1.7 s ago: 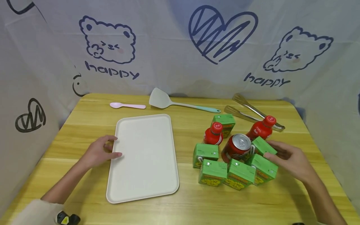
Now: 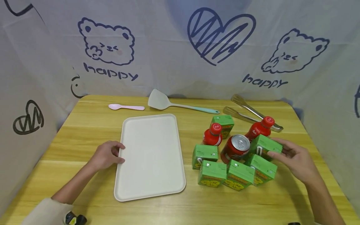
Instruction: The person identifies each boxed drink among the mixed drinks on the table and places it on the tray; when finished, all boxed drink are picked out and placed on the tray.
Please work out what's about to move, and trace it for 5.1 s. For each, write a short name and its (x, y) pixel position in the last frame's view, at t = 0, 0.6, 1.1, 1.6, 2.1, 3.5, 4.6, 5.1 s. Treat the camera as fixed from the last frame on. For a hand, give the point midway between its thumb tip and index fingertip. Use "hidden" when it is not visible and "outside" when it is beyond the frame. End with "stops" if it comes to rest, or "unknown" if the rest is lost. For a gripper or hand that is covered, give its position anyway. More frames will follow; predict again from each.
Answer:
green drink carton: (265, 149) (270, 143) (277, 135) (258, 133) (219, 145) (139, 142) (131, 121) (131, 120)
right hand: (264, 145) (270, 137) (277, 127) (260, 126) (219, 138) (139, 135) (131, 112) (132, 110)

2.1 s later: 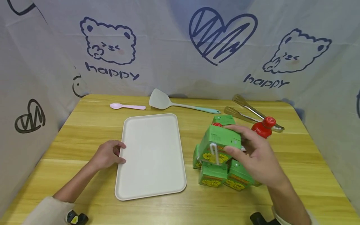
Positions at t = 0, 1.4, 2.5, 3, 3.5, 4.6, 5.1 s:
green drink carton: (220, 145) (140, 142) (132, 120) stops
right hand: (220, 137) (140, 134) (132, 112) (133, 110) (134, 108) (155, 141) (203, 155)

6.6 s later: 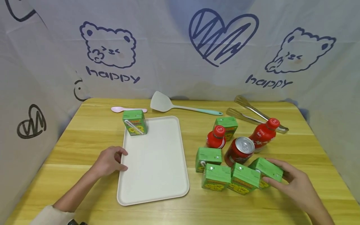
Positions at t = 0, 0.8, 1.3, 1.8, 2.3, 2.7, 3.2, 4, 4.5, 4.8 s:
green drink carton: (267, 173) (271, 167) (278, 160) (278, 155) (251, 154) (222, 156) (174, 163) (138, 148) (132, 140) (131, 139)
left hand: (129, 160) (129, 160) (129, 160) (129, 159) (128, 160) (128, 162) (128, 164) stops
right hand: (260, 166) (266, 161) (276, 153) (275, 149) (250, 149) (219, 150) (170, 155) (136, 142) (131, 134) (129, 132)

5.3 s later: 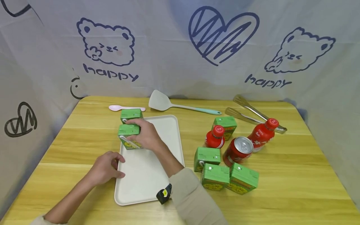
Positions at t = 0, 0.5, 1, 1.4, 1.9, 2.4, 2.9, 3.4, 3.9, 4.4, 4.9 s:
green drink carton: (215, 177) (215, 177) (215, 177) (215, 177) (215, 177) (215, 177) (216, 178) (216, 179) (212, 178) (203, 174) (180, 169)
right hand: (128, 129) (130, 129) (139, 144) (162, 159) (198, 167) (212, 171) (212, 172) (211, 173) (208, 171) (198, 168) (175, 162)

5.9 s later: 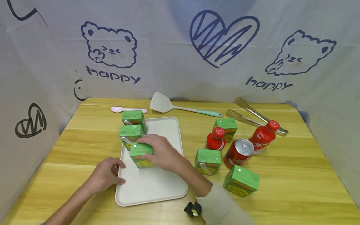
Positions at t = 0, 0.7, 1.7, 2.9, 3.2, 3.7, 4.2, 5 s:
green drink carton: (142, 155) (129, 153) (131, 152) stops
green drink carton: (208, 162) (208, 162) (208, 162) (209, 164) (210, 166) (210, 167) (209, 167) (186, 154)
right hand: (139, 148) (126, 146) (144, 155) (202, 157) (203, 158) (202, 161) (202, 160) (181, 146)

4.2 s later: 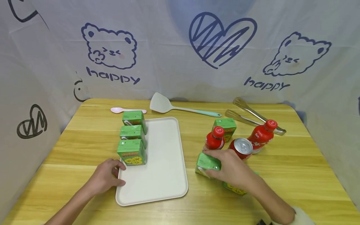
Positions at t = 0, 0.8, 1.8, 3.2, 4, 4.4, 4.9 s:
green drink carton: (208, 165) (186, 153) (162, 130) (156, 121) stops
right hand: (201, 159) (180, 146) (159, 121) (154, 113) (155, 122) (176, 130) (217, 126)

